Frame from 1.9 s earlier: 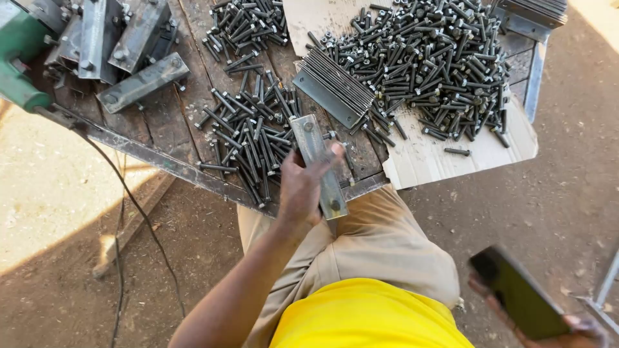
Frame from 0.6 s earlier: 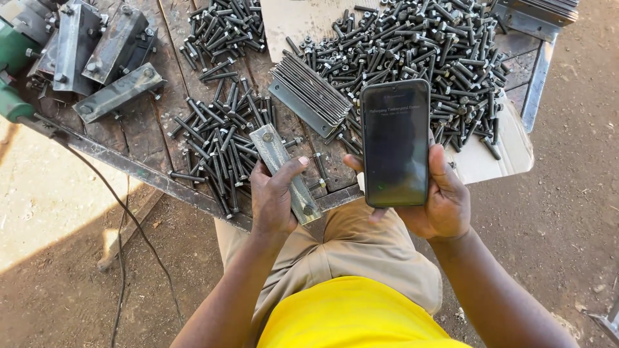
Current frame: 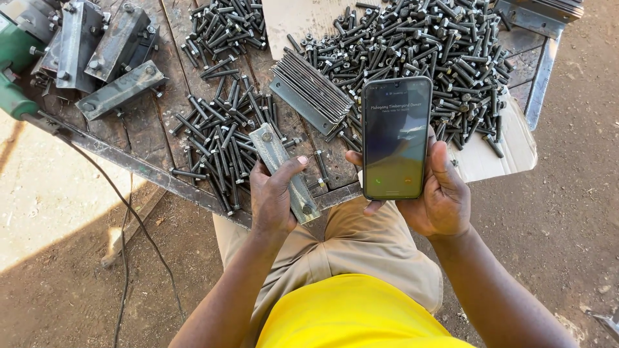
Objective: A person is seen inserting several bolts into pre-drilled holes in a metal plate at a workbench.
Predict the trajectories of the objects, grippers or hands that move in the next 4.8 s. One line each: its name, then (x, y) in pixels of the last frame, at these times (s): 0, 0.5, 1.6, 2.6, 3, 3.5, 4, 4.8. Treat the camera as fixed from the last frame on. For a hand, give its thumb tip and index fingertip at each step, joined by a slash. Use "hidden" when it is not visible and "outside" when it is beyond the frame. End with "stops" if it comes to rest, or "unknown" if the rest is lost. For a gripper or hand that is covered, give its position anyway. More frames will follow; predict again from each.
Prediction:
black smartphone: (397, 138) (395, 144) (405, 155) (378, 170) (386, 170) (319, 6) outside outside
steel angle bracket with four bolts: (285, 173) (288, 174) (288, 178) (281, 184) (282, 190) (295, 177) (281, 174) (274, 151)
left hand: (304, 159)/(290, 151) (305, 161)/(293, 154) (305, 165)/(291, 157) (301, 180)/(294, 169) (300, 185)/(293, 170) (313, 171)/(302, 158) (297, 165)/(293, 162) (298, 137)/(264, 121)
right hand: (442, 147)/(399, 114) (443, 142)/(370, 129) (440, 152)/(379, 143) (422, 167)/(362, 155) (432, 167)/(374, 153) outside outside (366, 95)/(358, 95)

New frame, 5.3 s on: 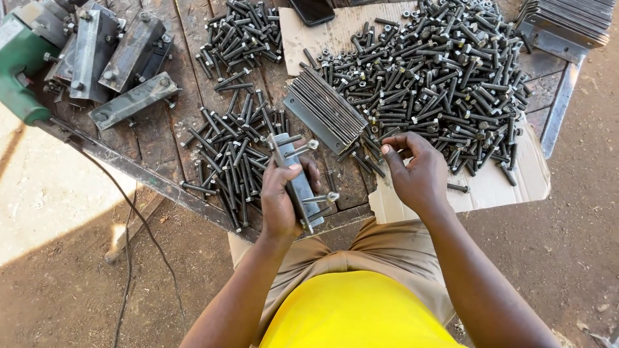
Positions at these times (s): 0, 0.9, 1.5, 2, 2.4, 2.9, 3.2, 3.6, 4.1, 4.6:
steel angle bracket with four bolts: (297, 182) (302, 181) (308, 180) (317, 177) (316, 174) (319, 177) (323, 170) (330, 174) stops
small steel hex nut: hidden hidden hidden hidden hidden (373, 126) (370, 141) (354, 147) (353, 152) (355, 158)
left hand: (297, 166)/(303, 151) (297, 160)/(273, 131) (308, 163)/(285, 128) (320, 159)/(296, 119) (317, 157)/(292, 116) (320, 161)/(306, 118) (325, 164)/(304, 116) (332, 169)/(314, 125) (335, 169)/(320, 128) (331, 175)/(324, 135)
right hand: (387, 148)/(386, 143) (391, 142)/(396, 134) (403, 125)/(393, 123) (386, 133)/(391, 133) (379, 136)/(376, 133) (375, 132)/(377, 122) (374, 148)/(376, 140) (344, 157)/(352, 142) (354, 155)/(349, 150) (366, 164)/(352, 154)

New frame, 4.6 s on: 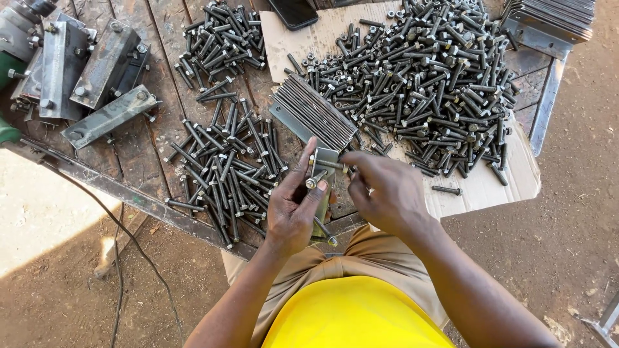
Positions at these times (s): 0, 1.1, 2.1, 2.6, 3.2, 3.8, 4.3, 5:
steel angle bracket with four bolts: (320, 191) (318, 185) (295, 161) (296, 161) (307, 168) (309, 165) (309, 157) (291, 163)
small steel hex nut: (345, 168) (337, 158) (297, 120) (306, 127) (321, 134) (322, 131) (324, 125) (302, 124)
left hand: (321, 188)/(312, 147) (320, 176)/(311, 133) (285, 149)/(266, 106) (294, 156)/(265, 107) (305, 164)/(278, 109) (309, 160)/(282, 106) (309, 152)/(283, 102) (291, 155)/(264, 107)
right hand: (356, 174)/(341, 165) (344, 173)/(340, 165) (330, 216)/(330, 201) (336, 214)/(331, 204) (351, 209)/(342, 204) (342, 220)/(351, 209) (344, 226)/(352, 216) (331, 228)/(347, 215)

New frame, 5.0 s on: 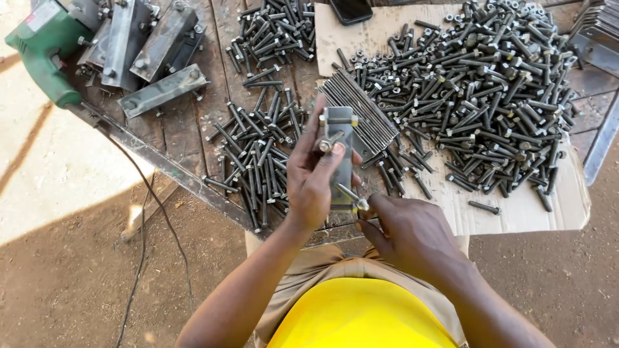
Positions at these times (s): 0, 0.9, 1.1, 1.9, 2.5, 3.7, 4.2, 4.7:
steel angle bracket with four bolts: (339, 158) (119, 43) stops
steel angle bracket with drilled holes: (335, 126) (335, 126) (335, 126) (338, 120) (339, 125) (337, 159) (377, 208) (381, 216)
dark hex bolt: hidden hidden hidden hidden hidden (404, 173) (435, 161) (406, 179)
dark hex bolt: hidden hidden hidden hidden hidden hidden (426, 178) (412, 169)
left hand: (338, 149)/(318, 99) (148, 44)/(121, 27) (162, 47)/(106, 19) (363, 140)/(349, 128) (345, 134)/(348, 129) (330, 169)/(326, 161) (361, 205)/(367, 195) (368, 216)/(373, 201)
right hand: (362, 228)/(379, 217) (319, 225)/(322, 211) (307, 225)/(309, 208) (411, 179)/(416, 175) (398, 190)/(412, 178) (407, 186)/(415, 179) (424, 183)/(425, 174) (415, 182)/(412, 176)

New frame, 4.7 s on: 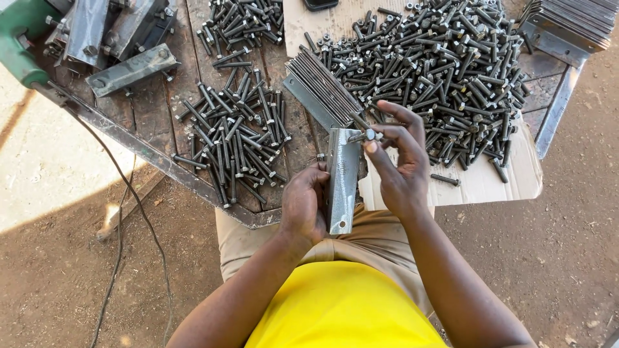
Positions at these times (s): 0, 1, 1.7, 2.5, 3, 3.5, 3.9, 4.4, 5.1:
steel angle bracket with drilled holes: (343, 181) (326, 149) (322, 154) (319, 157) (300, 141) (305, 141) (298, 139) (300, 136) (300, 145)
dark hex bolt: (361, 136) (337, 106) (329, 112) (318, 118) (298, 103) (299, 102) (293, 97) (299, 99) (304, 113)
dark hex bolt: (366, 127) (355, 185) (334, 193) hidden hidden (309, 183) (305, 176) hidden hidden
small steel hex nut: hidden hidden hidden hidden hidden hidden (332, 21) (320, 104) (324, 117)
left hand: (329, 178)/(335, 166) (314, 148)/(315, 138) (308, 151)/(310, 142) (345, 153)/(308, 136) (301, 121)/(273, 86) (302, 118)/(281, 87) (293, 114)/(266, 86) (298, 118)/(275, 77) (298, 133)/(283, 88)
right hand: (369, 138)/(367, 134) (359, 182)/(368, 189) (334, 189)/(346, 182) (352, 43)/(353, 42) (316, 45)/(319, 38) (316, 45)/(318, 37) (332, 25)/(335, 21) (320, 114)/(323, 100) (327, 125)/(327, 115)

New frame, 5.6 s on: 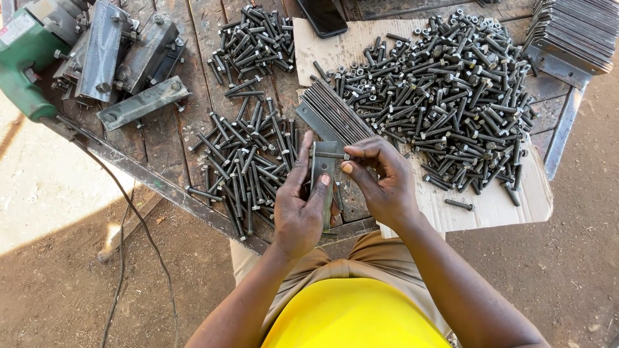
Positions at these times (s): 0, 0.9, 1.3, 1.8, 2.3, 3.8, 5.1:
steel angle bracket with drilled holes: (323, 185) (332, 185) (328, 183) (327, 179) (320, 173) (280, 145) (328, 158)
dark hex bolt: (329, 155) (345, 167) (337, 158) (334, 154) (324, 146) (271, 113) (326, 128)
dark hex bolt: hidden hidden hidden hidden hidden (307, 193) (348, 210)
small steel hex nut: (346, 157) (361, 170) (352, 161) (349, 158) (341, 151) (287, 109) (344, 126)
left hand: (326, 178)/(310, 132) (331, 184)/(325, 138) (328, 184)/(318, 134) (324, 180)/(318, 129) (312, 175)/(305, 123) (282, 141)/(240, 96) (328, 153)/(299, 103)
right hand: (346, 160)/(348, 150) (362, 153)/(357, 187) (373, 163)/(366, 154) (349, 172)/(355, 177) (349, 157)/(344, 150) (332, 196)/(332, 177) (367, 194)/(361, 190)

